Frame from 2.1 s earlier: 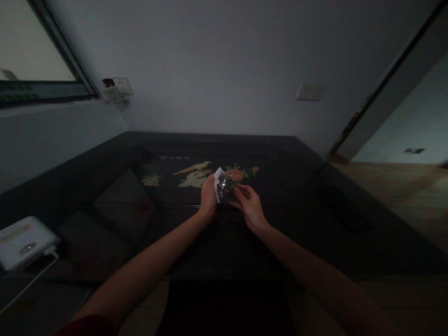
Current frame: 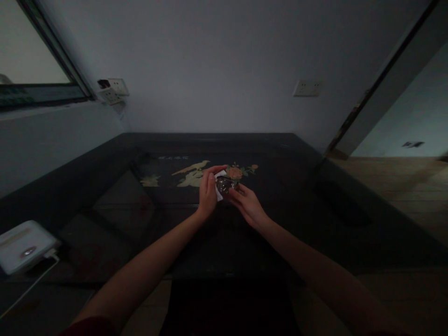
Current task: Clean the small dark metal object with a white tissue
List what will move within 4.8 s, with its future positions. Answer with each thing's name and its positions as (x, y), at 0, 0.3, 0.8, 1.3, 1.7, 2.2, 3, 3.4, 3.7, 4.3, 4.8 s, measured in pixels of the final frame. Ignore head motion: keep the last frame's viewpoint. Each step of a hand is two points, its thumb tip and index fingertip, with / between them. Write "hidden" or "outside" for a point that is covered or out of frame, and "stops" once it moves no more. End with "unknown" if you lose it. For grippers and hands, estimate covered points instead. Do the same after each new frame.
white tissue: (219, 185) (219, 191) (221, 188) (223, 178) (219, 184) (219, 183) (220, 193) (218, 191) (228, 183) (220, 191) (219, 184)
left hand: (212, 173)/(222, 169) (213, 173)/(223, 170) (216, 174)/(224, 172) (222, 179)/(228, 169) (217, 170)/(228, 173) (215, 174)/(224, 177) (216, 172)/(229, 175) (214, 174)/(225, 175) (226, 181)/(232, 175) (219, 172)/(230, 173) (216, 173)/(225, 173)

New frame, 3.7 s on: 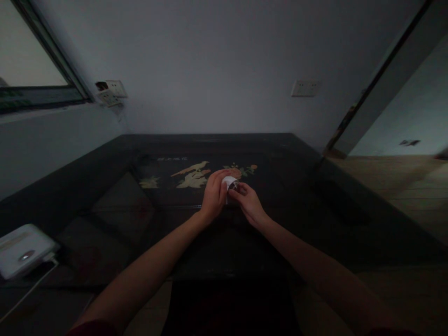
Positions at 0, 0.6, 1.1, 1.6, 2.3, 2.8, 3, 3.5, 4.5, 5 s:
small dark shiny object: (233, 188) (224, 186) (227, 184) (227, 186) (226, 186) (227, 184) (223, 185) (224, 185) (229, 187) (228, 188)
white tissue: (227, 183) (220, 192) (219, 185) (218, 183) (218, 185) (217, 183) (219, 189) (217, 190) (221, 188) (220, 186)
left hand: (226, 182)/(231, 175) (218, 173)/(230, 173) (216, 174)/(224, 173) (216, 173)/(225, 175) (214, 174)/(223, 174) (215, 171)/(225, 170) (214, 174)/(225, 172) (211, 175)/(220, 175) (217, 176)/(228, 175) (218, 174)/(227, 176)

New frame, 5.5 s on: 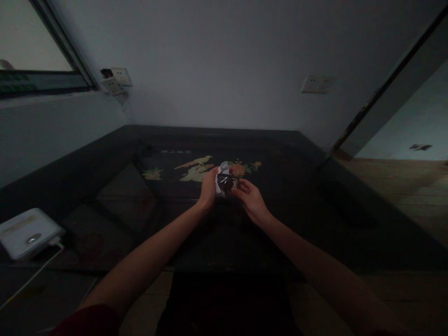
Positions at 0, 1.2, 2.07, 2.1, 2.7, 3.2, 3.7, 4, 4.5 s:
small dark shiny object: (227, 182) (230, 179) (229, 179) (229, 179) (233, 181) (228, 181) (236, 183) (229, 182) (236, 185)
white tissue: (221, 177) (222, 181) (221, 185) (221, 185) (224, 181) (221, 186) (229, 183) (221, 178) (230, 182)
left hand: (219, 168)/(228, 170) (218, 169)/(228, 168) (220, 168)/(231, 168) (219, 168)/(230, 168) (221, 168)/(232, 168) (218, 169)/(230, 170) (226, 173)/(236, 172) (220, 169)/(232, 169) (226, 174)/(234, 173)

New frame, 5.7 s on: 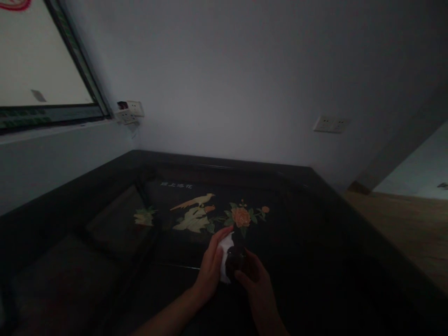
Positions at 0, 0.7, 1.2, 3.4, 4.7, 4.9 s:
small dark shiny object: (236, 260) (238, 265) (230, 247) (251, 236) (256, 239) (257, 240)
white tissue: (225, 255) (234, 257) (223, 235) (242, 241) (250, 240) (252, 250)
left hand: (221, 246)/(228, 232) (229, 256)/(238, 246) (221, 228)/(228, 234) (232, 253)/(244, 230) (241, 258)/(251, 231) (238, 264)/(252, 240)
right hand: (234, 272)/(239, 251) (232, 271)/(240, 253) (232, 261)/(239, 242) (265, 229)/(246, 226) unknown

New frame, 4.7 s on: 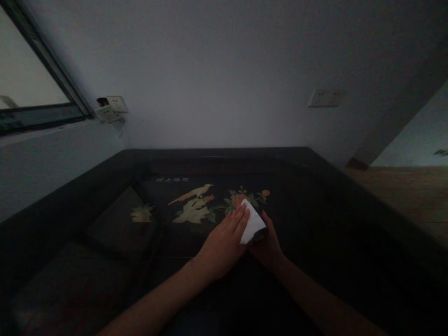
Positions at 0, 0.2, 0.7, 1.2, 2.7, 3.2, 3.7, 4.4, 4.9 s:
small dark shiny object: (258, 221) (259, 221) (244, 220) (258, 232) (254, 219) (245, 222) (247, 223) stops
white tissue: (252, 222) (254, 231) (265, 244) (250, 225) (251, 231) (266, 250) (256, 230) (258, 245) (253, 228)
left hand: (244, 240)/(252, 213) (242, 247)/(254, 222) (254, 265)/(269, 234) (238, 241)/(248, 216) (240, 247)/(245, 223) (255, 267)/(269, 238) (241, 247)/(255, 219) (251, 260)/(251, 234) (243, 246)/(251, 220)

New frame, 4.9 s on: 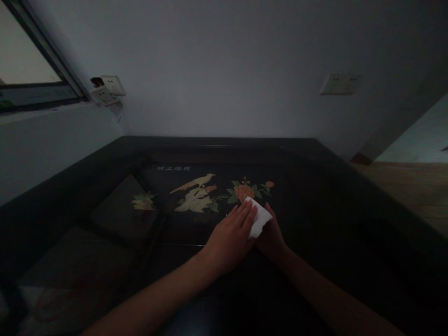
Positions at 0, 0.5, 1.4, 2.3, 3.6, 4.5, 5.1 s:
white tissue: (258, 217) (265, 233) (258, 225) (257, 221) (268, 230) (269, 234) (260, 232)
left hand: (248, 234)/(257, 209) (259, 250)/(260, 224) (249, 239)/(250, 215) (246, 237)/(251, 210) (255, 246)/(262, 217) (255, 242)/(260, 219) (249, 239)/(250, 219)

